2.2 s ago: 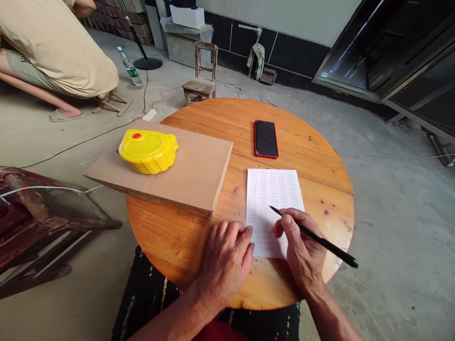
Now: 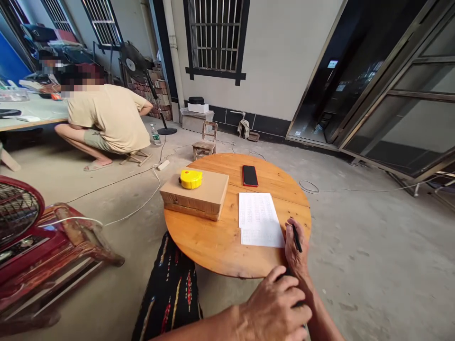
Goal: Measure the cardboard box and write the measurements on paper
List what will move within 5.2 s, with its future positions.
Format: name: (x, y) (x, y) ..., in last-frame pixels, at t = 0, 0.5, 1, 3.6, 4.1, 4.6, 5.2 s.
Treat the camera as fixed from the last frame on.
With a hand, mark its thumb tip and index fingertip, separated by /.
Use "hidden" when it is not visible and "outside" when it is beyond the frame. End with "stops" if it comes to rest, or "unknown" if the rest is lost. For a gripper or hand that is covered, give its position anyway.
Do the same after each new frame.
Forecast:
black pen: (296, 236) (288, 235) (271, 218) (263, 214) stops
yellow tape measure: (191, 178) (191, 178) (191, 178) (235, 278) (244, 240) (250, 209) (256, 183)
brown cardboard box: (196, 192) (196, 192) (196, 192) (196, 192) (196, 192) (196, 192) (206, 196)
left hand: (308, 325)/(303, 310) (234, 259)/(244, 257) (245, 253)/(253, 242) (214, 261)/(204, 270) (174, 233)/(171, 247) (177, 200)/(164, 187) (177, 199)/(177, 187)
right hand: (289, 226)/(288, 220) (282, 230)/(279, 222) (271, 211)/(263, 207) (224, 300)/(219, 269) unknown

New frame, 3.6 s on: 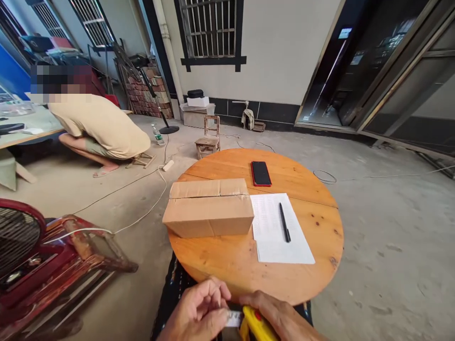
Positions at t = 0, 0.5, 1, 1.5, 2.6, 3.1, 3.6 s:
yellow tape measure: (257, 326) (264, 271) (268, 227) (273, 188) hidden hidden (287, 265)
left hand: (227, 309)/(214, 315) (168, 273)/(168, 287) (175, 217)/(158, 200) (175, 215)/(174, 199) (184, 221)/(179, 203) (185, 220)/(180, 203) (182, 226)/(159, 204)

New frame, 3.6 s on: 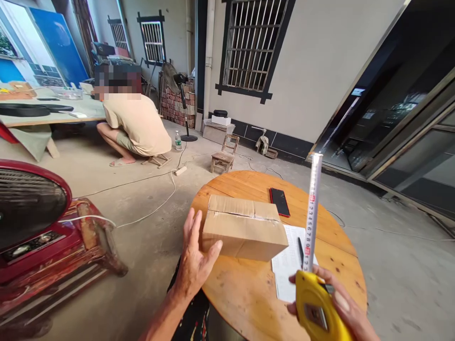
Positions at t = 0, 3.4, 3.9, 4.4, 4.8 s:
yellow tape measure: (318, 308) hidden (238, 201) stops
brown cardboard box: (244, 228) (236, 224) (236, 224) (244, 217) (230, 211)
left hand: (216, 239)/(199, 213) (216, 275)/(214, 252) (209, 256)/(198, 233) (208, 229)/(201, 211) (223, 288)/(218, 263)

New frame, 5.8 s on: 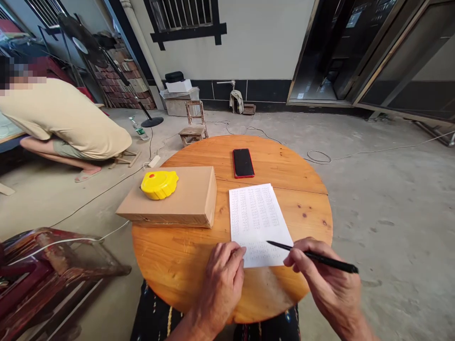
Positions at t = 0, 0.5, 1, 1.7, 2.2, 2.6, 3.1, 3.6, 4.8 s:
black pen: (313, 257) (284, 245) (270, 237) (268, 238) (272, 236) stops
left hand: (236, 258)/(248, 250) (239, 257)/(247, 245) stops
right hand: (295, 250)/(292, 255) (261, 234)/(258, 239) (249, 230)/(246, 236) stops

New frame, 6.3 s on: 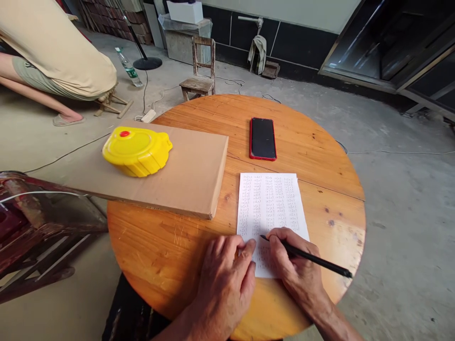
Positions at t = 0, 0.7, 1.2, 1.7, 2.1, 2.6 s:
black pen: (306, 256) (303, 253) (319, 257) (285, 242) (274, 245) (274, 245)
left hand: (245, 260)/(256, 243) (245, 260)/(256, 242) (245, 259)/(257, 242) (245, 261)/(257, 247) (246, 263)/(258, 252) (237, 279)/(253, 256)
right hand: (273, 236)/(268, 244) (272, 234)/(266, 241) (279, 235)/(273, 240) (298, 234)/(277, 216) (319, 280)/(314, 259) (310, 288)/(308, 266)

